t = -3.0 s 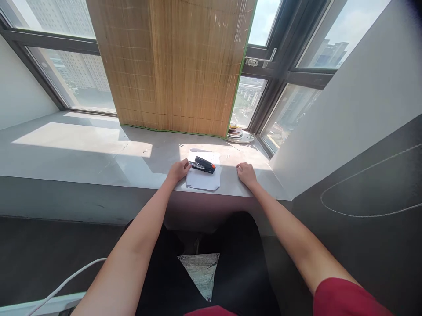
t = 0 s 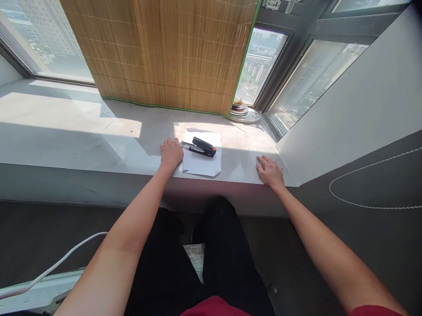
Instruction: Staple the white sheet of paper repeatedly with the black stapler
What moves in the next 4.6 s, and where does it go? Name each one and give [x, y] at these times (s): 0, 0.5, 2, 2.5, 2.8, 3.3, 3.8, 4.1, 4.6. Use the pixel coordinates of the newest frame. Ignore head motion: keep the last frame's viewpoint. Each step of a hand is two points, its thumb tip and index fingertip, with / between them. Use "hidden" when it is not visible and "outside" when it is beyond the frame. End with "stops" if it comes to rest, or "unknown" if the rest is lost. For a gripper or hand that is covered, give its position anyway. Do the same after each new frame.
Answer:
left hand: [179, 146]/[179, 146] [178, 146]/[178, 146] [197, 155]/[194, 146] [205, 152]/[202, 150] [186, 123]/[188, 126] [176, 132]/[177, 133] [195, 136]/[201, 138] [194, 146]/[200, 145] [193, 147]/[196, 146]
right hand: [258, 164]/[257, 158] [258, 165]/[256, 158] [258, 165]/[256, 158] [258, 165]/[256, 158] [258, 165]/[256, 158] [259, 165]/[256, 158] [227, 151]/[224, 143] [210, 152]/[209, 144] [212, 154]/[210, 148]

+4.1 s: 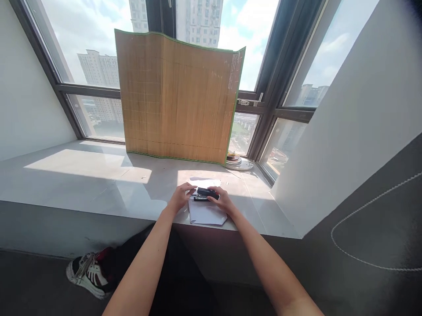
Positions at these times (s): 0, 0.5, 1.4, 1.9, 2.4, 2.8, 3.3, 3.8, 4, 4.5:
black stapler: [206, 194] [207, 192] [207, 192] [207, 192] [207, 192] [206, 193] [206, 192] [208, 191] [210, 189] [214, 189]
left hand: [193, 189]/[198, 188] [193, 190]/[196, 189] [193, 190]/[196, 188] [194, 192]/[196, 189] [195, 195]/[198, 193] [195, 195]/[198, 193] [193, 195]/[196, 194] [198, 194]/[194, 186] [204, 196]/[199, 182] [198, 191]/[199, 187]
right hand: [208, 195]/[207, 187] [209, 197]/[208, 191] [210, 197]/[209, 191] [209, 197]/[209, 191] [209, 197]/[209, 192] [209, 197]/[208, 192] [209, 197]/[208, 192] [211, 193]/[210, 190] [213, 191]/[212, 187] [216, 190]/[216, 185]

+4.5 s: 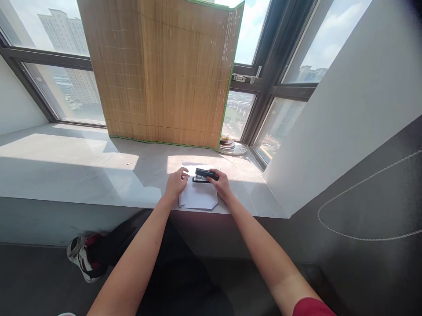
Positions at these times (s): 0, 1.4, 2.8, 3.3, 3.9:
black stapler: [205, 176] [218, 179] [217, 181] [225, 177] [197, 175]
left hand: [188, 178]/[189, 173] [210, 198]/[217, 188] [210, 197]/[216, 188] [209, 197]/[214, 188] [184, 170]/[188, 171]
right hand: [207, 176]/[207, 172] [223, 180]/[214, 173] [220, 183]/[209, 178] [228, 179]/[226, 168] [200, 179]/[198, 170]

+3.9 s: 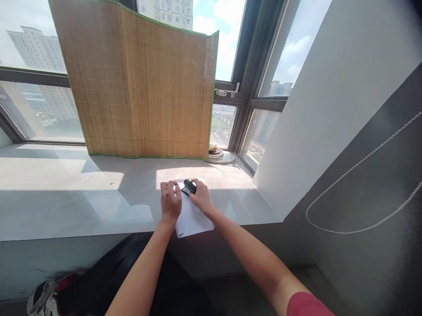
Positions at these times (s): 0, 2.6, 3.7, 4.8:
left hand: [175, 185]/[179, 185] [174, 181]/[174, 184] [166, 184]/[170, 187] [143, 186]/[148, 178]
right hand: [192, 191]/[189, 183] [193, 175]/[191, 184] [203, 183]/[202, 190] [187, 189]/[186, 186]

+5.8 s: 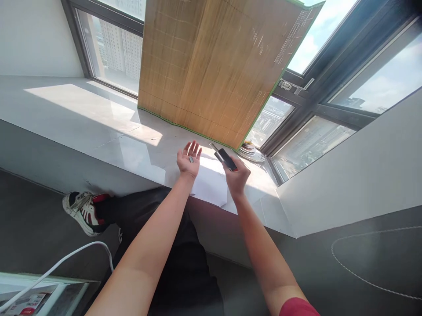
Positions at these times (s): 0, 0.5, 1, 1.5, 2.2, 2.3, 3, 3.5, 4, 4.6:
black stapler: [226, 159] [211, 170] [218, 170] [218, 170] [218, 170] [218, 170] [218, 170] [218, 170] [216, 170] [222, 170]
small strip of staples: [191, 160] [195, 159] [201, 160] [240, 165] stops
left hand: [181, 148]/[189, 142] [183, 147]/[193, 144] [188, 144]/[200, 143] [181, 146]/[185, 147] [193, 149]/[192, 148] [192, 151]/[191, 151] [190, 153]/[193, 154] [201, 155]/[199, 160] [200, 164]/[202, 164] [201, 165]/[203, 166]
right hand: [224, 162]/[223, 158] [210, 168]/[213, 165] [201, 162]/[198, 160] [241, 167]/[240, 163] [234, 171]/[236, 169] [234, 171]/[236, 170] [235, 171]/[236, 169] [235, 171]/[233, 170] [211, 176]/[212, 168] [217, 174]/[216, 167]

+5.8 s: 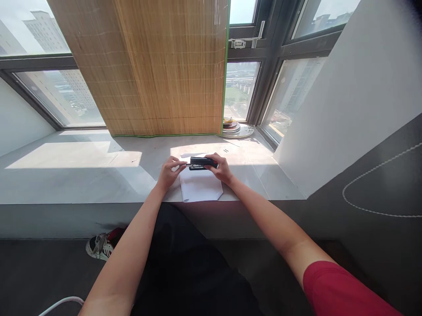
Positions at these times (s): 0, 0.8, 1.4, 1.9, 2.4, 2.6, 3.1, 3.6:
black stapler: [202, 163] [200, 169] [231, 163] [230, 164] [224, 164] [223, 164] [221, 165] [220, 167]
left hand: [186, 165]/[187, 163] [193, 172]/[189, 164] [197, 177]/[198, 173] [213, 183]/[215, 172] [220, 185]/[223, 173] stops
right hand: [205, 166]/[203, 159] [204, 170]/[201, 163] [231, 164]/[232, 158] [229, 166]/[226, 160] [227, 166]/[218, 157] [226, 166]/[217, 158] [225, 167]/[215, 160] [224, 167]/[213, 162]

